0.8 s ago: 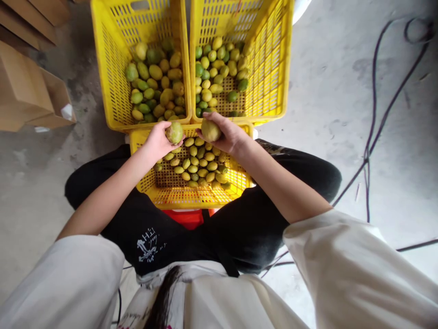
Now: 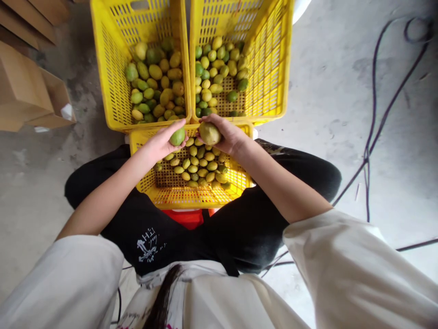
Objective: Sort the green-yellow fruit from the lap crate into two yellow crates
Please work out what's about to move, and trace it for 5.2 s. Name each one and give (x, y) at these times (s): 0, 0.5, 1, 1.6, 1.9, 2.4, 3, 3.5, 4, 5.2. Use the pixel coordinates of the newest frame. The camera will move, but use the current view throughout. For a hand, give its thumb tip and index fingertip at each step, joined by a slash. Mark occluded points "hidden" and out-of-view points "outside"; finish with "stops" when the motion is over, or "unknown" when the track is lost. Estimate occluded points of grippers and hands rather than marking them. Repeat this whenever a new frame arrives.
left hand: (184, 118)/(182, 124) (179, 118)/(181, 121) (173, 110)/(173, 118) (182, 122)/(180, 120) (174, 118)/(181, 120) (179, 117)/(177, 118) (185, 119)/(180, 124) (175, 114)/(181, 121) (177, 117)/(179, 121) (175, 119)/(181, 122)

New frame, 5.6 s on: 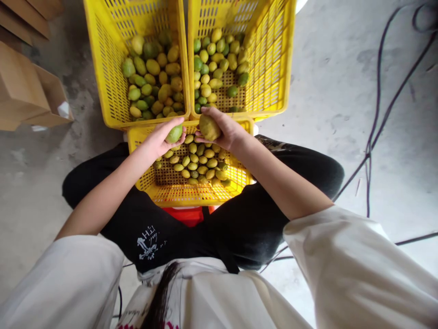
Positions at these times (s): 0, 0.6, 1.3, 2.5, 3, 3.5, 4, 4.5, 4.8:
left hand: (183, 116)/(180, 117) (178, 109)/(184, 121) (178, 120)/(170, 122) (176, 115)/(180, 123) (184, 120)/(178, 122) (179, 125)/(177, 122) (181, 120)/(179, 121) (168, 114)/(174, 120) (177, 112)/(175, 116)
right hand: (200, 106)/(200, 115) (211, 103)/(206, 112) (212, 106)/(203, 107) (205, 106)/(201, 114) (204, 109)/(204, 114) (196, 114)/(204, 112) (206, 95)/(202, 114) (204, 109)/(203, 114) (210, 103)/(203, 113)

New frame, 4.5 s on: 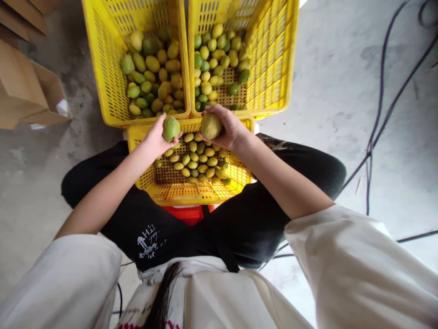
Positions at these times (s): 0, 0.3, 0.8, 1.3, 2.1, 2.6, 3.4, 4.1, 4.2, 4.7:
large yellow-green lemon: (211, 125) (212, 122) (207, 124) (205, 124) (201, 123) (205, 122) (211, 120) (211, 119) (213, 117) (203, 116)
left hand: (168, 111)/(173, 117) (177, 110)/(175, 114) (174, 116)/(172, 117) (174, 119)/(170, 118) (175, 112)/(178, 116) (175, 110)/(172, 112) (173, 106)/(170, 107) (173, 105)/(176, 111) (175, 107)/(177, 112) (166, 110)/(176, 113)

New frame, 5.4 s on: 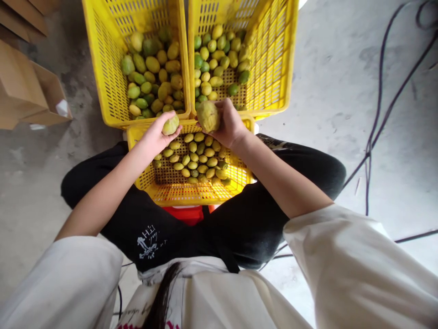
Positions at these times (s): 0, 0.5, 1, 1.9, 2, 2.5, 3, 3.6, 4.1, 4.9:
large yellow-green lemon: (208, 116) (211, 117) (209, 124) (206, 122) (207, 121) (208, 125) (208, 126) (197, 126) (206, 118) (211, 119)
left hand: (173, 110)/(170, 110) (167, 108)/(174, 108) (172, 105)/(173, 108) (167, 108)/(174, 110) (167, 109)/(174, 110) (166, 110)/(165, 108) (172, 104)/(173, 109) (161, 103)/(166, 109) (170, 108)/(171, 111) (165, 110)/(165, 110)
right hand: (209, 95)/(205, 104) (215, 98)/(209, 102) (203, 101)/(205, 107) (202, 105)/(202, 109) (203, 104)/(203, 109) (201, 107)/(203, 108) (201, 108)/(201, 112) (198, 112)/(196, 115) (202, 104)/(202, 107) (210, 101)/(207, 109)

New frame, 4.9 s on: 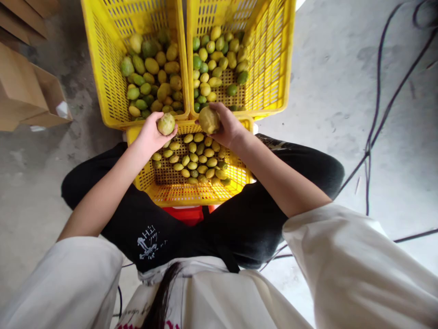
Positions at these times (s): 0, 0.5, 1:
left hand: (164, 111)/(164, 111) (171, 110)/(167, 110) (164, 109)/(172, 115)

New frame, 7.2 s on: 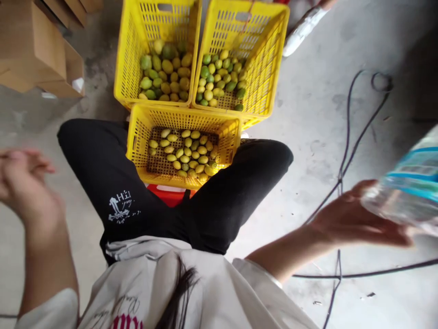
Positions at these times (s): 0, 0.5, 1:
clear plastic water bottle with blue label: hidden (174, 167) (186, 175)
left hand: (49, 145)/(60, 148) (191, 174)/(185, 159) (185, 190)/(183, 168)

